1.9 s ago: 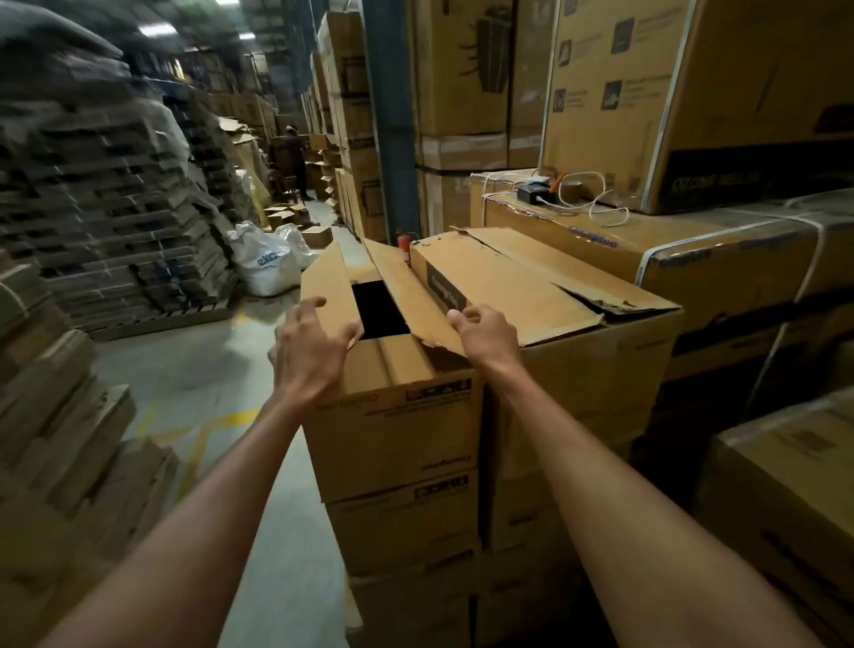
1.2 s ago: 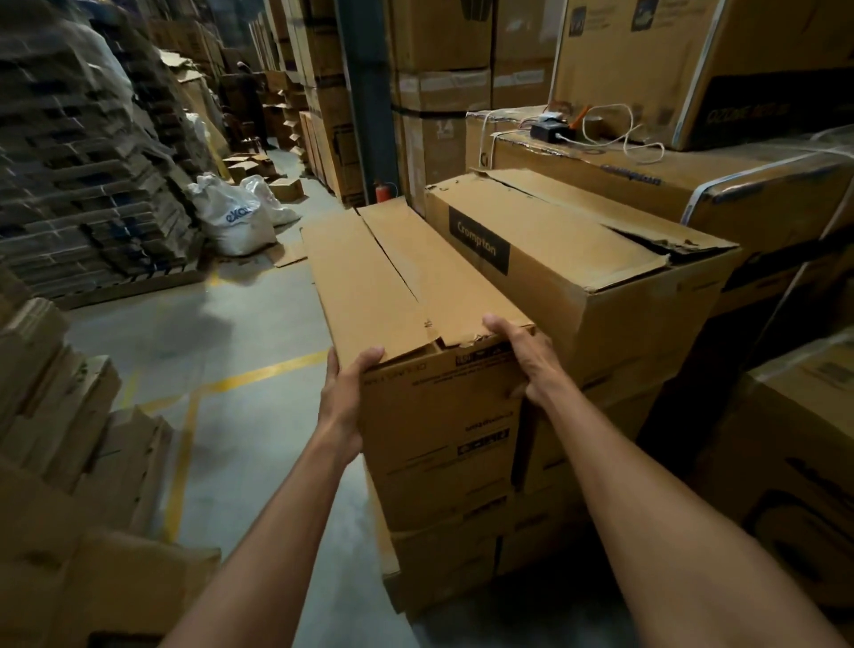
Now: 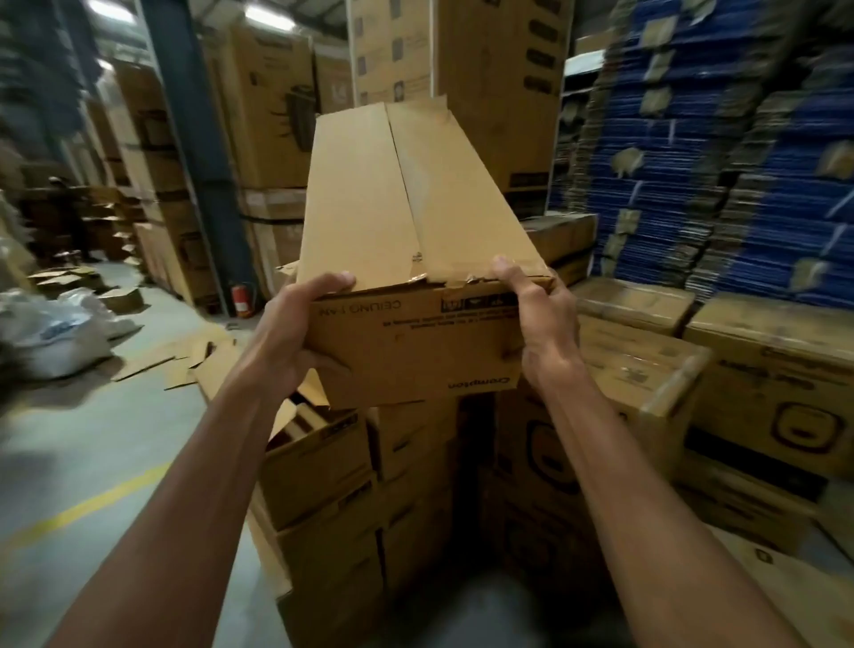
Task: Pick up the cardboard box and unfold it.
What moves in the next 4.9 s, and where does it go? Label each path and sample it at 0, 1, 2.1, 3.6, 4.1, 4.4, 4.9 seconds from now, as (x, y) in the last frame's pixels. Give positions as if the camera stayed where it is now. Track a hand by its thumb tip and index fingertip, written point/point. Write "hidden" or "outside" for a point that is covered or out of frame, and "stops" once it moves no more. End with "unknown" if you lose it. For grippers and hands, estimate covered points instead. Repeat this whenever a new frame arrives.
brown Crompton ceiling fan box: (414, 261) (576, 289) (608, 305) (599, 266) (600, 308) stops
left hand: (347, 278)/(345, 275) (532, 288)/(528, 289) (574, 299)/(559, 292) (578, 289)/(568, 282) (578, 375)/(583, 377) (570, 342)/(577, 347) (597, 301)/(603, 300)
right hand: (497, 255)/(508, 263) (626, 293)/(652, 306) (648, 309)/(683, 345) (620, 266)/(651, 222) (585, 330)/(585, 296) (580, 336)/(585, 310) (579, 312)/(594, 304)

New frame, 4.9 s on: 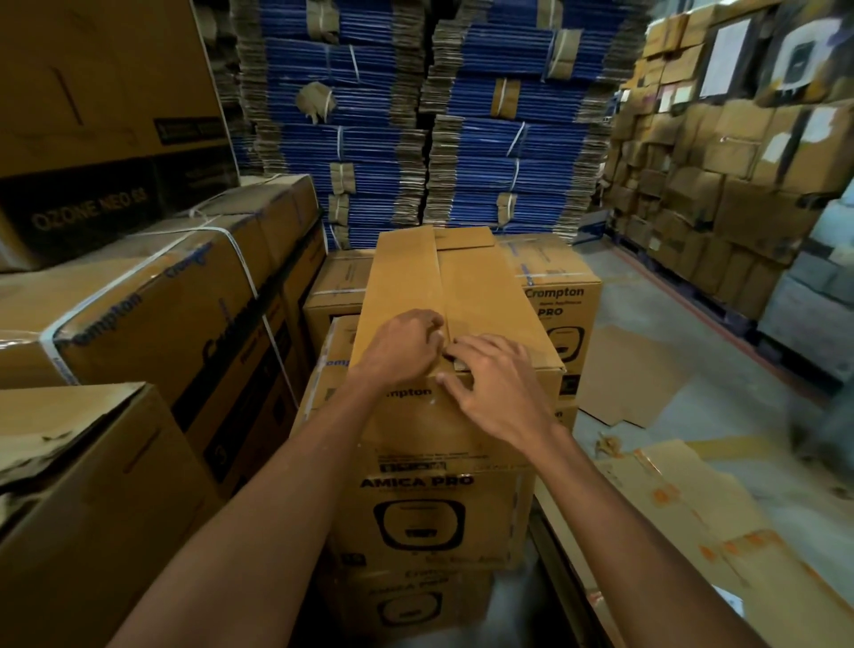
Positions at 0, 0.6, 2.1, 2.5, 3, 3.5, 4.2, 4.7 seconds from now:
brown Crompton ceiling fan box: (447, 334) (454, 341) (438, 320) (429, 332) (433, 326) (411, 333) (453, 320) (431, 327)
left hand: (439, 330)/(439, 320) (465, 337)/(446, 311) (462, 330)/(449, 292) (468, 406)/(464, 374) (427, 357)/(423, 329) (359, 334)/(307, 300) (423, 352)/(425, 343) (408, 337)/(386, 303)
right hand: (439, 369)/(446, 341) (486, 309)/(485, 290) (487, 349)/(482, 333) (474, 341)/(466, 345) (449, 370)/(460, 347) (457, 375)/(466, 355) (433, 341)/(459, 354) (507, 353)/(529, 364)

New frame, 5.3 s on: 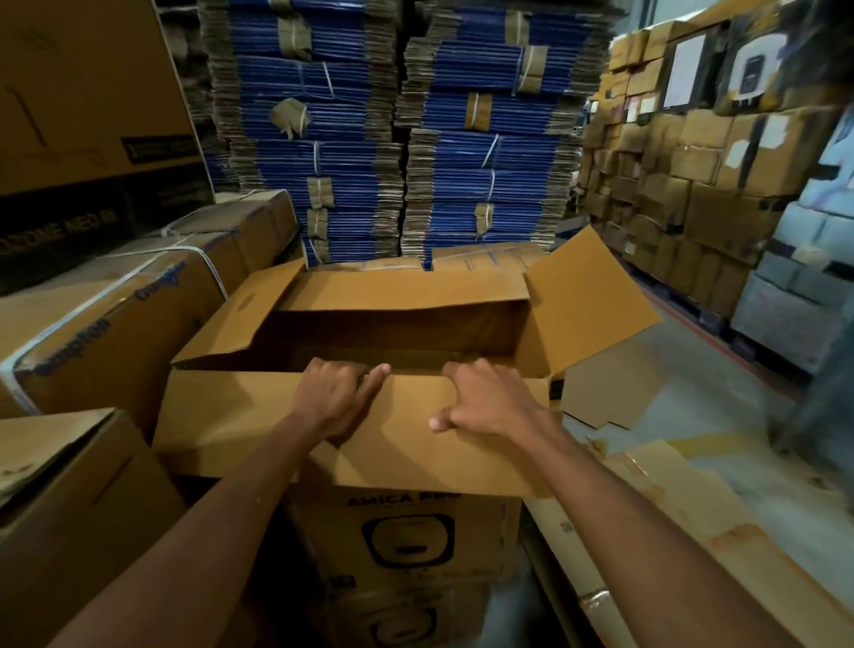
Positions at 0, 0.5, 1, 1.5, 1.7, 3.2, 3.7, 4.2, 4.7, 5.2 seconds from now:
brown Crompton ceiling fan box: (394, 363) (447, 351) (463, 350) (461, 358) (457, 357) (447, 351) (449, 345) (450, 324) (454, 283) (452, 328)
left hand: (387, 363)/(367, 393) (401, 386)/(372, 386) (341, 335)/(327, 300) (344, 350)/(271, 336) (338, 356)/(273, 334) (328, 364)/(324, 354) unknown
right hand: (425, 424)/(446, 389) (529, 376)/(530, 357) (498, 382)/(504, 361) (483, 356)/(491, 368) (443, 356)/(444, 349) (567, 349)/(571, 343) (678, 394)/(669, 389) (597, 409)/(615, 371) (622, 302)/(640, 287) (606, 338)/(605, 339)

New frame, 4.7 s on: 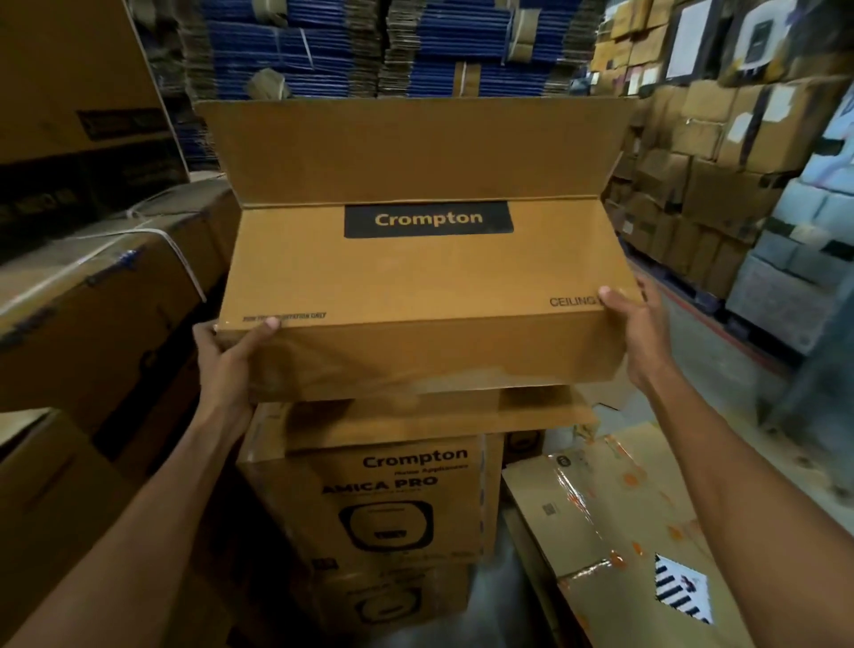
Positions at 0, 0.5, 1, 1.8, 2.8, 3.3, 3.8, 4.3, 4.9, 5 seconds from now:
brown Crompton ceiling fan box: (420, 267) (421, 315) (414, 271) (417, 310) (421, 290) (387, 276) (394, 287) (387, 287) (420, 294) (424, 300)
left hand: (273, 319)/(237, 318) (301, 375)/(256, 360) (272, 290)/(229, 284) (304, 334)/(284, 310) (357, 274)/(299, 205) (229, 254)/(231, 237) (216, 315)/(226, 312) (209, 320)/(222, 320) (243, 308)/(242, 287) (254, 312)/(254, 285)
right hand: (599, 287)/(620, 271) (582, 325)/(583, 325) (563, 245)/(595, 229) (441, 410)/(412, 383) (468, 375)/(419, 353) (474, 349)/(414, 335) (456, 292)/(461, 289) (563, 241)/(581, 241) (459, 290)/(485, 284) (446, 280)/(479, 281)

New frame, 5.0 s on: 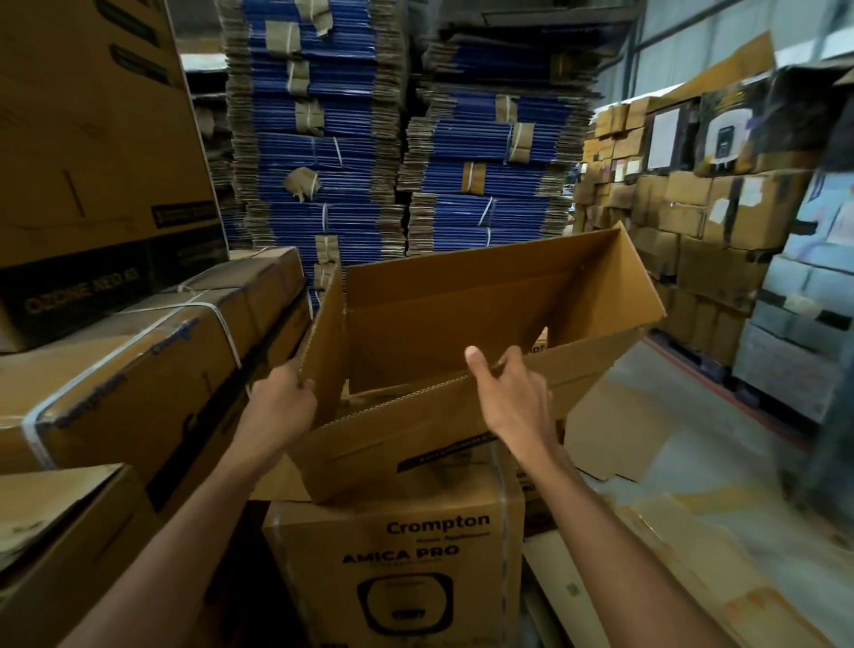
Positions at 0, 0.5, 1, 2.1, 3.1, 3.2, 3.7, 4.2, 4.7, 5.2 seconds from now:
brown Crompton ceiling fan box: (454, 367) (421, 411) (414, 393) (445, 421) (520, 407) (553, 414) (740, 518) outside outside outside
left hand: (309, 378)/(307, 354) (428, 398)/(437, 400) (385, 427)/(365, 445) (383, 476)/(368, 476) (438, 454)/(433, 455) (473, 463)/(466, 462) (746, 629)/(694, 595) outside outside outside
right hand: (473, 351)/(499, 351) (464, 312)/(459, 338) (428, 316)/(443, 299) (534, 448)/(523, 452) (628, 455)/(609, 449) (677, 470)/(662, 461) outside outside outside outside

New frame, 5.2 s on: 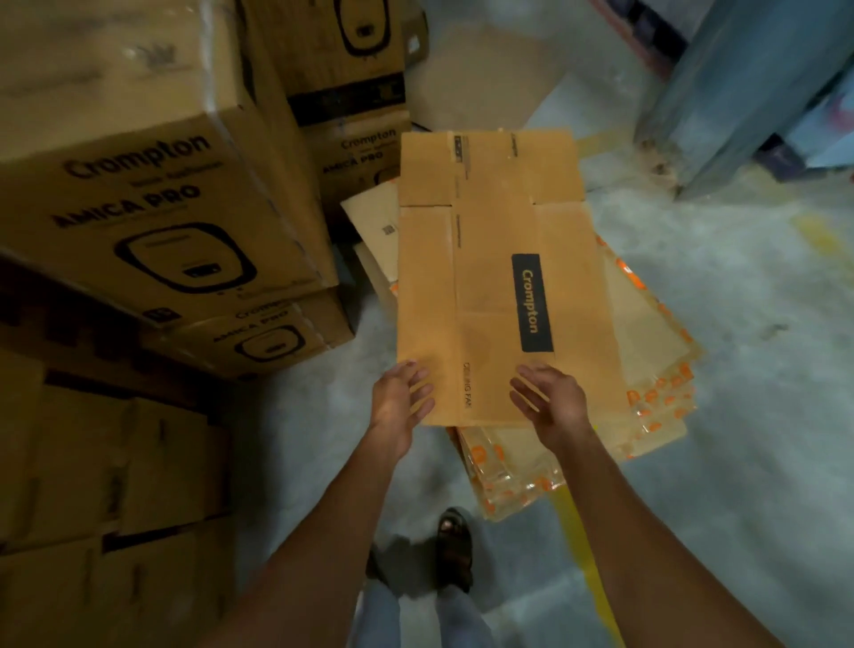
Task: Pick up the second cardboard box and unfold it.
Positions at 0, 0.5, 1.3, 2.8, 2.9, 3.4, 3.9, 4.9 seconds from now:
left hand: (413, 366)/(418, 363) outside unknown
right hand: (526, 372)/(525, 365) (95, 336)/(72, 330) outside unknown

